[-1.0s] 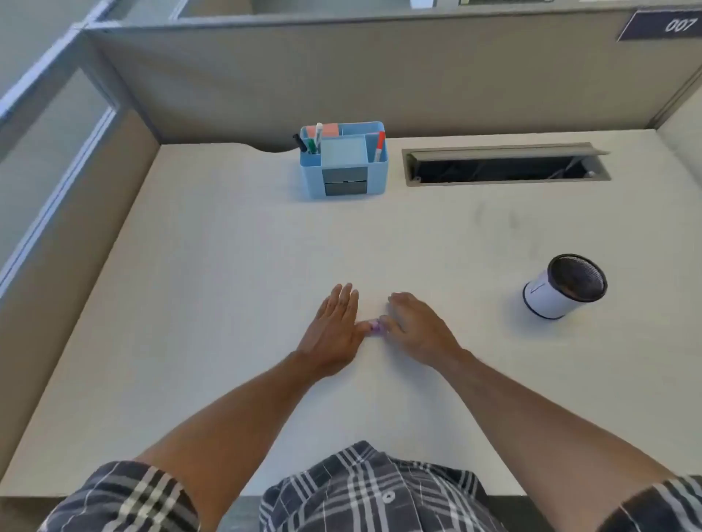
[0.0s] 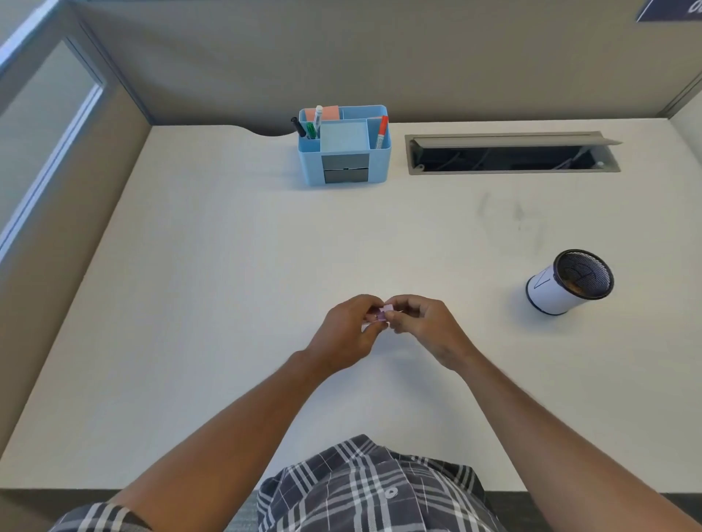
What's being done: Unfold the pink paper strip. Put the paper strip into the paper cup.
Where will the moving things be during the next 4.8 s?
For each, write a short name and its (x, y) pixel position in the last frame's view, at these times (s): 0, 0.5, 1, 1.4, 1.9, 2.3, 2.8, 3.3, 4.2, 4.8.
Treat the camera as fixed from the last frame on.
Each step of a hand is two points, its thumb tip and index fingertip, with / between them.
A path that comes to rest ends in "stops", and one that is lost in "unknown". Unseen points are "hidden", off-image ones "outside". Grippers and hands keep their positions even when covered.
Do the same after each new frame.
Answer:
small translucent pink strip-shaped case: (385, 313) (385, 307) (386, 312) (400, 299) (492, 270) (559, 261) (587, 261) (587, 259) (598, 262) (587, 257)
left hand: (386, 319)/(383, 310) (385, 312)/(384, 315) (381, 313)/(390, 310) (389, 311)/(401, 294) (488, 278)/(490, 258) (555, 263)/(556, 246) (575, 260)/(586, 254) (593, 250)/(578, 253) (592, 244)/(572, 253) (558, 251)/(564, 244)
right hand: (386, 313)/(382, 309) (387, 311)/(382, 311) (392, 309)/(386, 312) (419, 297)/(414, 292) (551, 277)/(548, 273) (637, 276)/(633, 272) (639, 274)/(635, 273) (631, 271)/(629, 269) (635, 272)/(633, 268) (618, 263)/(621, 254)

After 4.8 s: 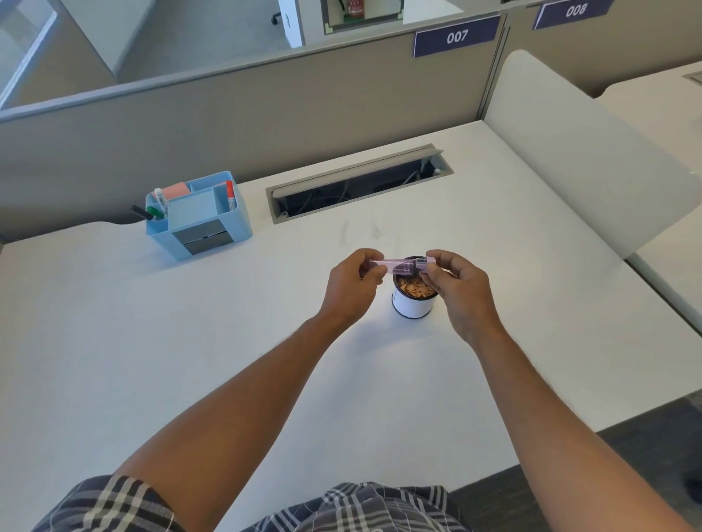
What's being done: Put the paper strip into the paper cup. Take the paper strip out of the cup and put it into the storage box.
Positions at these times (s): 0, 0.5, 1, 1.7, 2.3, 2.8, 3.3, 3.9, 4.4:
small translucent pink strip-shaped case: (403, 267) (372, 277) (322, 288) (289, 296) (248, 315) (190, 275) (183, 213) (197, 214) (185, 214)
left hand: (378, 268)/(382, 260) (356, 285)/(356, 272) (306, 299)/(310, 284) (274, 308)/(278, 298) (237, 326)/(241, 314) (178, 284)/(181, 273) (165, 226)/(173, 217) (181, 222)/(184, 210) (181, 239)/(180, 223)
right hand: (428, 264)/(426, 256) (392, 272)/(388, 263) (340, 285)/(336, 278) (303, 295)/(295, 282) (262, 311)/(263, 299) (259, 357)/(269, 333) (255, 350)/(264, 330) stops

